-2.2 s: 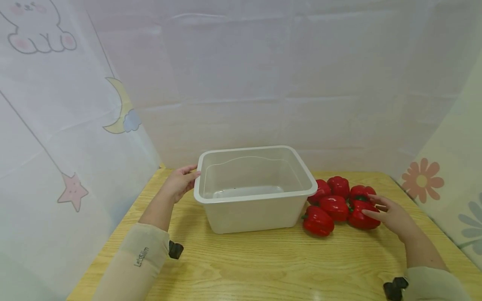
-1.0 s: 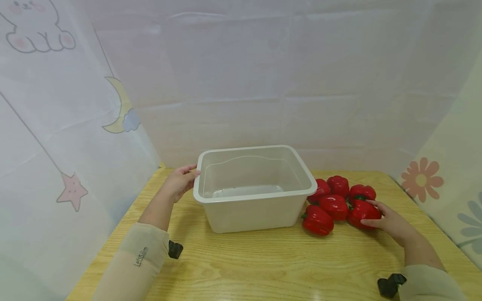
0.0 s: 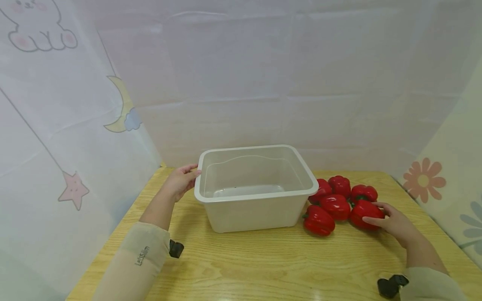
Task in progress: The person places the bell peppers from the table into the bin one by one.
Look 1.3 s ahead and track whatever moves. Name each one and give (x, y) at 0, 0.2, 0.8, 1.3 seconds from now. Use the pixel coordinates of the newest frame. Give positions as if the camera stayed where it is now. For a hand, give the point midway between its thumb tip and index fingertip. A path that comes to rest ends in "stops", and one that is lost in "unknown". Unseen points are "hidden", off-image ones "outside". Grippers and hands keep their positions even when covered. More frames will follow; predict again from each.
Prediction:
red bell pepper: (367, 215) (368, 213) (369, 208) (368, 194)
right hand: (376, 211) (376, 210) (377, 205) (377, 192)

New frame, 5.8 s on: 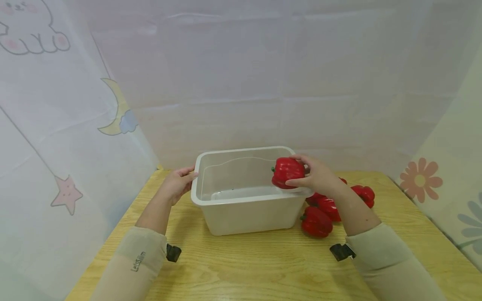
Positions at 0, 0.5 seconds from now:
red bell pepper: (289, 173) (269, 194)

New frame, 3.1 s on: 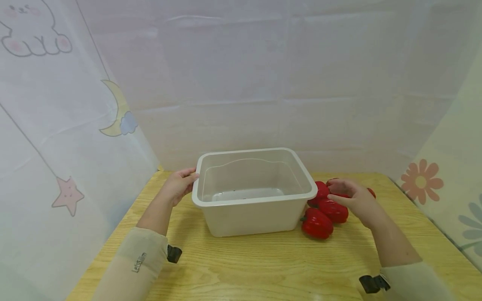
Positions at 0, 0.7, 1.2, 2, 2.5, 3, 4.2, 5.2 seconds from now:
red bell pepper: (318, 224) (318, 224) (318, 224) (316, 225) (315, 224) (316, 224) (328, 209) (340, 184)
right hand: (334, 190) (329, 208) (326, 212) (325, 222) (322, 223) (323, 223) (338, 207) (351, 185)

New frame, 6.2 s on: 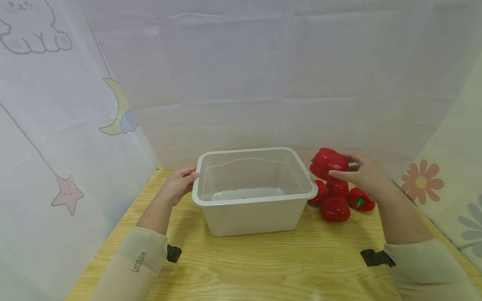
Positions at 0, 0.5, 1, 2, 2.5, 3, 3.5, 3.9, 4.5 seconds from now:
red bell pepper: (329, 165) (310, 165) (296, 170) (264, 188) hidden hidden hidden hidden hidden
right hand: (340, 164) (320, 164) (304, 170) (302, 171) (305, 171) (316, 169) (335, 172) (341, 179) (343, 190)

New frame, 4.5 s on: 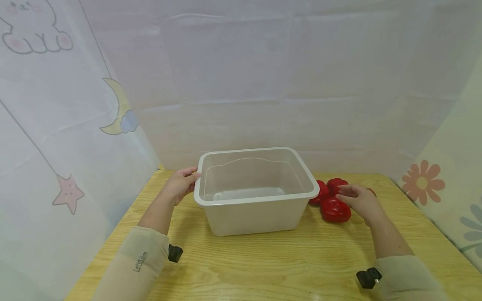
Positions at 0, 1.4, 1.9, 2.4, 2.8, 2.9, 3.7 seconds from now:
red bell pepper: (336, 210) (334, 213) (332, 214) (333, 215) (333, 210) (334, 209) (339, 191)
right hand: (343, 191) (342, 205) (340, 209) (341, 211) (342, 206) (343, 204) (348, 188)

